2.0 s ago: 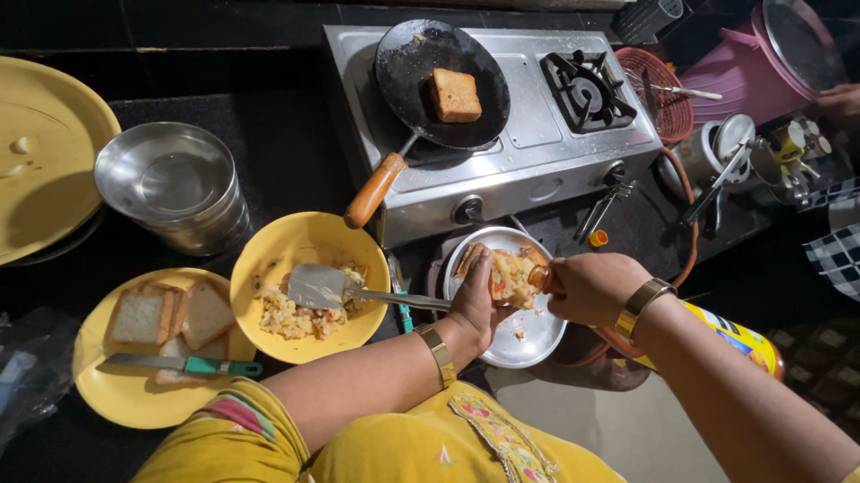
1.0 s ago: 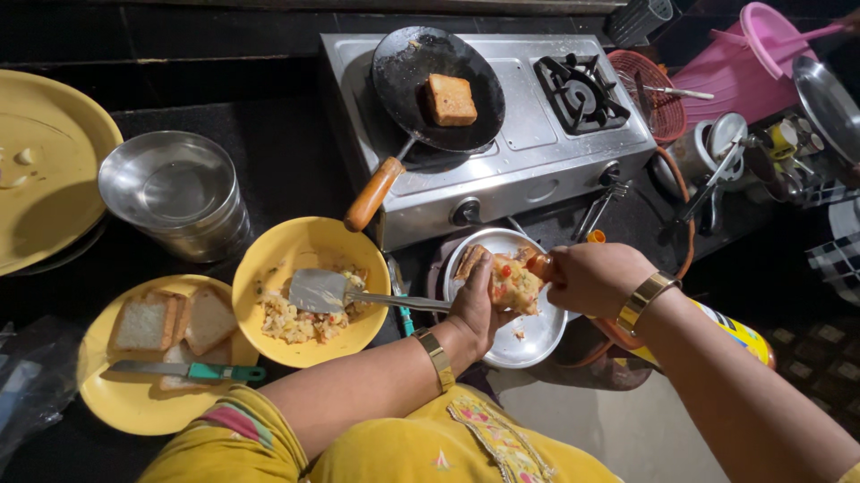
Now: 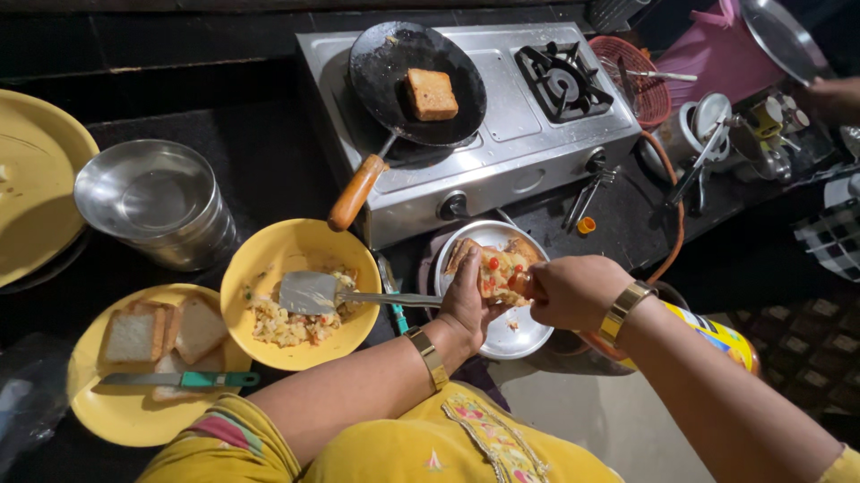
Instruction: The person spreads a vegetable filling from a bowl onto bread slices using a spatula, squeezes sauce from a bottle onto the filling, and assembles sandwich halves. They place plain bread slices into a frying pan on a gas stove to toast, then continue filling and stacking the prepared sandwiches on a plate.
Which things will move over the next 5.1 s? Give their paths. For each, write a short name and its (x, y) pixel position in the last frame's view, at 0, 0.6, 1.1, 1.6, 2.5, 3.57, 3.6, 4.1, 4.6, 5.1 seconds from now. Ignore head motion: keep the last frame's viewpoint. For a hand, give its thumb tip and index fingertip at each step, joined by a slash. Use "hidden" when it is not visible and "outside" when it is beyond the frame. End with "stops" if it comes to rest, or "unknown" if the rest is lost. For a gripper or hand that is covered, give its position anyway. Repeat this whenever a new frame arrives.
sauce bottle with yellow label: (703, 334) (716, 341) (718, 328) (716, 321) (655, 300) (630, 207) (628, 206) (618, 209) stops
bread slice topped with vegetable filling: (504, 275) (501, 274) (508, 281) (511, 288) (540, 253) (522, 244) (522, 242) (505, 237) (491, 243) (484, 250)
left hand: (473, 249)/(500, 256) (467, 247)/(492, 250) (478, 251)/(509, 259) (485, 254)/(511, 264) (503, 218)/(536, 224) (493, 216)/(512, 219) (496, 217)/(510, 219) (476, 212)/(492, 213) (469, 221)/(474, 225) (463, 226)/(469, 227)
right hand: (543, 308)/(550, 297) (552, 313)/(557, 301) (551, 295)/(558, 284) (550, 289)/(556, 274) (579, 271)/(587, 244) (619, 181)/(629, 185) (618, 181)/(629, 184) (614, 182)/(633, 184) (606, 223)/(642, 207) (592, 218)/(629, 203)

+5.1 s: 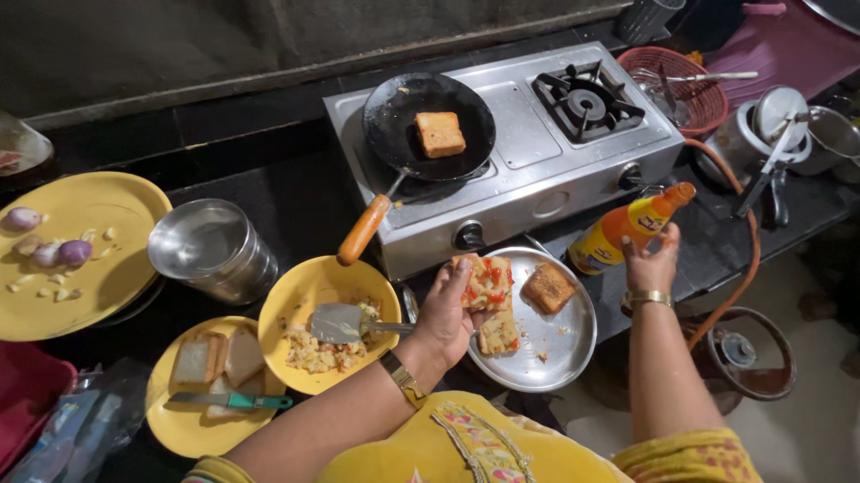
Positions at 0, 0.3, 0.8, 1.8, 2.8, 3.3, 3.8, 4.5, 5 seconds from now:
bread slice topped with vegetable filling: (486, 283) (471, 279) (458, 286) (446, 290) (429, 290) (381, 290) (364, 288) (366, 291) (337, 289)
golden square toasted bread slice: (439, 134) (439, 134) (439, 134) (439, 134) (439, 134) (439, 134) (443, 143) (457, 145) (440, 142)
left hand: (461, 262)/(473, 261) (473, 273)/(462, 261) (453, 278)/(450, 265) (403, 270)/(439, 260) (376, 273)/(419, 262) (324, 281)/(368, 262) (308, 283)/(349, 260) (312, 283)/(353, 257) (277, 289)/(319, 260)
right hand: (624, 238)/(666, 220) (564, 267)/(566, 246) (512, 285)/(475, 271) (493, 304)/(455, 282) (495, 323)/(461, 306) (483, 223)/(487, 179) (424, 195)/(425, 132) (497, 136)/(508, 107) (506, 150)/(480, 120)

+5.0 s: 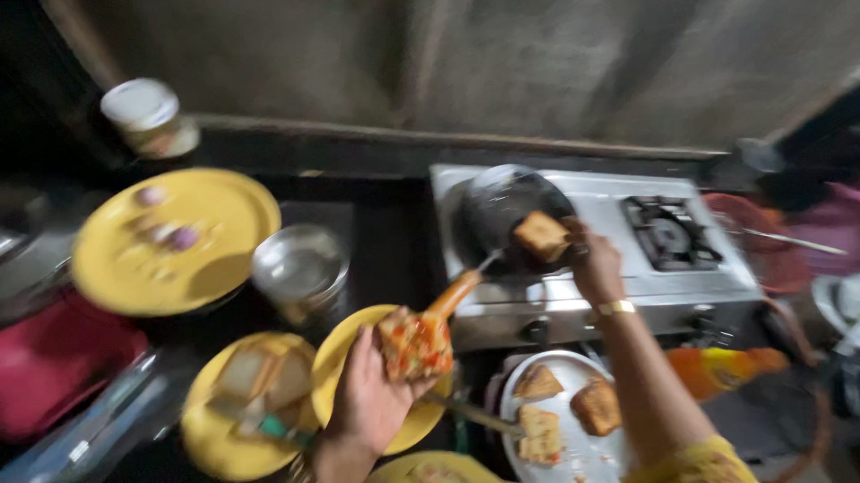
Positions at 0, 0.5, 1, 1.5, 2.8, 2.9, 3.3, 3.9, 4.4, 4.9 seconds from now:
bread slice topped with vegetable filling: (415, 345) (257, 327) (193, 372) (228, 361) (324, 383) (327, 384) (331, 388) (330, 396) (331, 377) (242, 366)
golden square toasted bread slice: (542, 235) (542, 235) (542, 235) (542, 235) (529, 241) (526, 242) (521, 240) (526, 234) (533, 219) (533, 219)
left hand: (362, 330)/(405, 312) (185, 340)/(234, 305) (111, 399)/(162, 353) (159, 366)/(210, 338) (268, 383)/(304, 353) (266, 384)/(300, 357) (273, 386)/(311, 362) (271, 393)/(310, 370) (273, 389)/(296, 354) (167, 388)/(214, 345)
right hand: (588, 253)/(570, 220) (464, 308)/(446, 294) (403, 367)/(384, 357) (410, 394)/(395, 383) (530, 266)/(540, 240) (521, 282)/(532, 244) (525, 256)/(533, 237) (550, 217)/(542, 213) (578, 232)/(565, 215) (526, 322)/(518, 310)

